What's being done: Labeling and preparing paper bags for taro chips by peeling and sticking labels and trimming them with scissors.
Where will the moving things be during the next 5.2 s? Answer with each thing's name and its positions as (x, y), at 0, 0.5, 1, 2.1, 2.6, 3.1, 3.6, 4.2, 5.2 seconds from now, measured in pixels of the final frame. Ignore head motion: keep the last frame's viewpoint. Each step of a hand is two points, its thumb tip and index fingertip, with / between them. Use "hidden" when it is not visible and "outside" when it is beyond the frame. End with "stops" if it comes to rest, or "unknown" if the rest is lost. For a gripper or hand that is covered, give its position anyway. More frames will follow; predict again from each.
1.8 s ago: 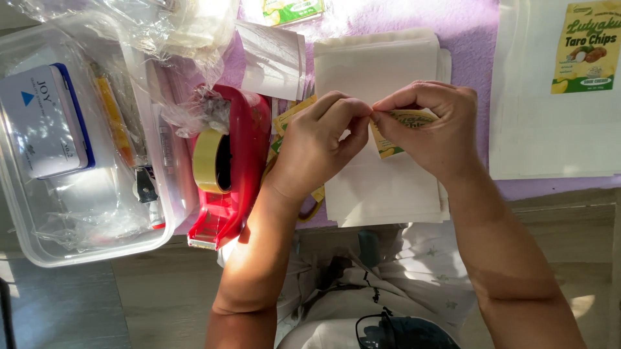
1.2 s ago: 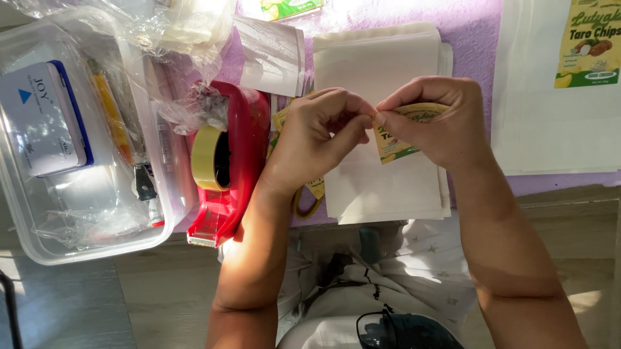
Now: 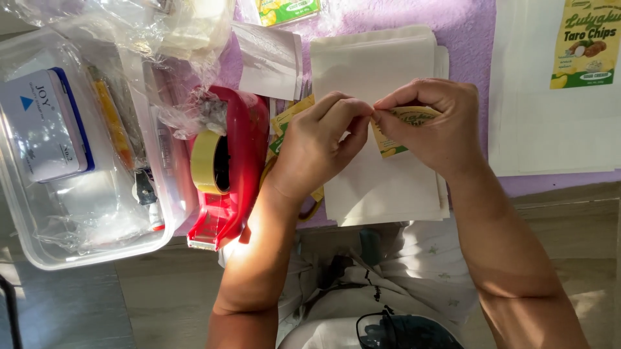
yellow-green taro chips label: (404, 129) (401, 129) (406, 136) (404, 130) (410, 138) (405, 138) (357, 88) (369, 84) (404, 95)
white label backing paper: hidden hidden hidden hidden hidden hidden (353, 83) (355, 66) (393, 92)
left hand: (363, 112)/(368, 116) (359, 110)/(367, 114) (369, 126)/(376, 129) (361, 114)/(368, 118) (370, 130)/(377, 133) (368, 128)/(373, 131) (383, 129)/(376, 130) (361, 100)/(354, 109) (354, 109)/(373, 93)
right hand: (376, 113)/(380, 110) (376, 113)/(377, 109) (378, 128)/(382, 121) (375, 116)/(379, 111) (382, 133)/(388, 123) (376, 137)/(383, 127) (369, 137)/(387, 91) (373, 107)/(381, 96) (460, 148)/(401, 31)

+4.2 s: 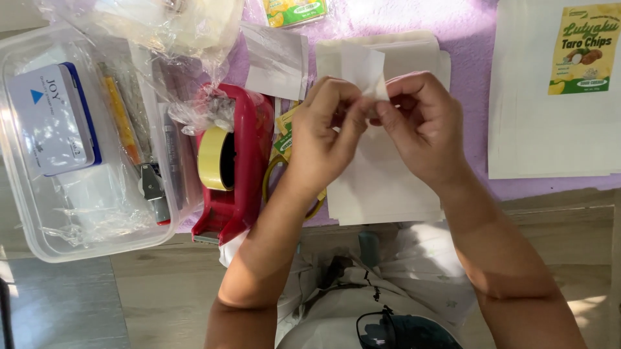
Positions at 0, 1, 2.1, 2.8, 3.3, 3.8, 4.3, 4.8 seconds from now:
yellow-green taro chips label: (374, 85) (408, 96) (379, 88) stops
white label backing paper: (361, 68) (397, 93) hidden hidden hidden hidden hidden hidden
left hand: (366, 100)/(359, 109) (358, 109)/(377, 94) (357, 95)/(336, 83) (352, 116)/(362, 96) stops
right hand: (377, 108)/(385, 98) (463, 145)/(406, 35) (390, 88)/(406, 93) (382, 112)/(390, 83) stops

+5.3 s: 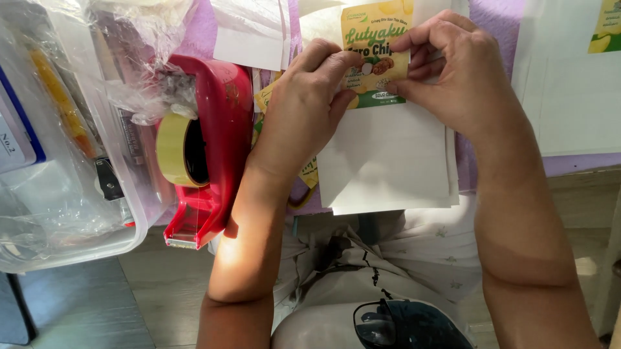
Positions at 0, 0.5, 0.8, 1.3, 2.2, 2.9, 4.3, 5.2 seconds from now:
left hand: (345, 92)/(360, 62) (347, 94)/(359, 62) (346, 95)/(360, 61) (347, 89)/(356, 62) (351, 85)/(369, 57) (342, 85)/(365, 58) (341, 89)/(369, 53) (341, 87)/(368, 53)
right hand: (386, 87)/(393, 49) (388, 88)/(395, 50) (388, 89)/(394, 49) (387, 91)/(386, 52) (366, 60)/(357, 8) (382, 61)/(376, 29) (401, 41)/(389, 10) (399, 41)/(382, 10)

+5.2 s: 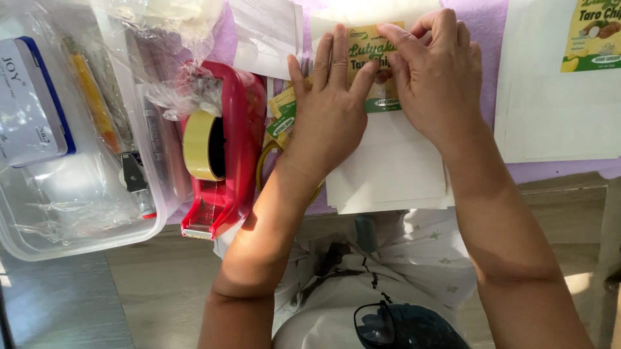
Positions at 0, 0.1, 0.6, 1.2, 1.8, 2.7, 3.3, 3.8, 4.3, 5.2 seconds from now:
yellow-green taro chips label: (376, 67) (376, 67) (374, 66) (382, 49) (373, 61) (375, 63) (378, 67) (461, 37) (503, 32) (589, 21)
white paper bag: (381, 105) (381, 105) (381, 105) (381, 105) (381, 105) (381, 105) (383, 102) (444, 74) (488, 69) (574, 60)
yellow-green taro chips label: (282, 113) (282, 113) (282, 113) (282, 113) (282, 113) hidden hidden hidden hidden (301, 128)
white label backing paper: hidden hidden hidden hidden hidden (266, 16) (269, 13) (271, 1) outside (274, 29)
left hand: (346, 96)/(371, 66) (346, 98)/(371, 65) (350, 96)/(363, 83) (353, 74)/(359, 60) (387, 164)/(381, 170) (331, 72)/(296, 27) (330, 71)/(297, 25) (336, 66)/(296, 13) (320, 56)/(287, 6) (243, 61)/(215, 7)
right hand: (399, 56)/(384, 29) (402, 51)/(386, 26) (399, 50)/(375, 27) (403, 35)/(367, 35) (363, 56)/(365, 34) (391, 55)/outside (397, 55)/outside (531, 27)/(564, 4) unknown

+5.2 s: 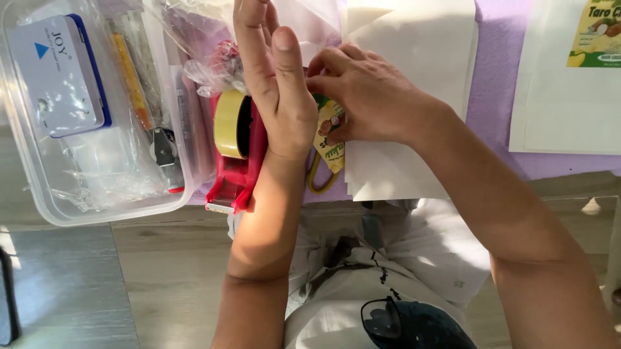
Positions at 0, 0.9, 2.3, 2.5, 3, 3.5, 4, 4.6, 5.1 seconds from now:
yellow-green taro chips label: (327, 109) (315, 97) (476, 72) (479, 73) (477, 73) (483, 73) (488, 73) (489, 79) (490, 81)
left hand: (281, 38)/outside (250, 54)/(258, 0) (406, 92)/(410, 96) (407, 93)/(411, 98) (406, 96)/(406, 100) (399, 94)/(403, 96) (401, 93)/(407, 99) (404, 102)/(405, 107) (398, 104)/(404, 107)
right hand: (329, 143)/(298, 87) (342, 70)/(337, 64) (409, 95)/(416, 92) (408, 96)/(417, 92) (407, 94)/(417, 92) (406, 88)/(416, 87) (405, 95)/(414, 93) (405, 105)/(413, 101) (404, 110)/(415, 102)

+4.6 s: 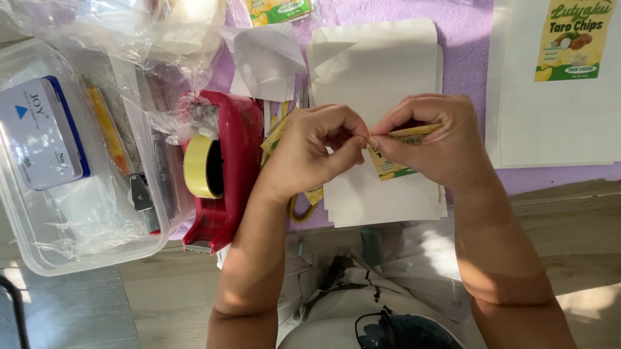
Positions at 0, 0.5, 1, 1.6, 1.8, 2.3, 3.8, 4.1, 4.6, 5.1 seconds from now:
yellow-green taro chips label: (400, 150) (400, 152) (356, 93) (367, 88) (385, 81) (392, 86) (372, 79) stops
white label backing paper: hidden hidden (351, 88) (349, 70) (346, 66) (349, 69) hidden hidden hidden hidden
left hand: (364, 140)/(365, 145) (359, 142)/(363, 146) (373, 134)/(369, 138) (365, 112)/(355, 108) (335, 97)/(341, 101) (347, 105)/(353, 82) (347, 110)/(356, 76) stops
right hand: (368, 140)/(375, 137) (367, 145)/(376, 138) (367, 138)/(384, 98) (371, 114)/(367, 100) (386, 109)/(373, 93) (408, 123)/(383, 69) (384, 102)/(393, 69) stops

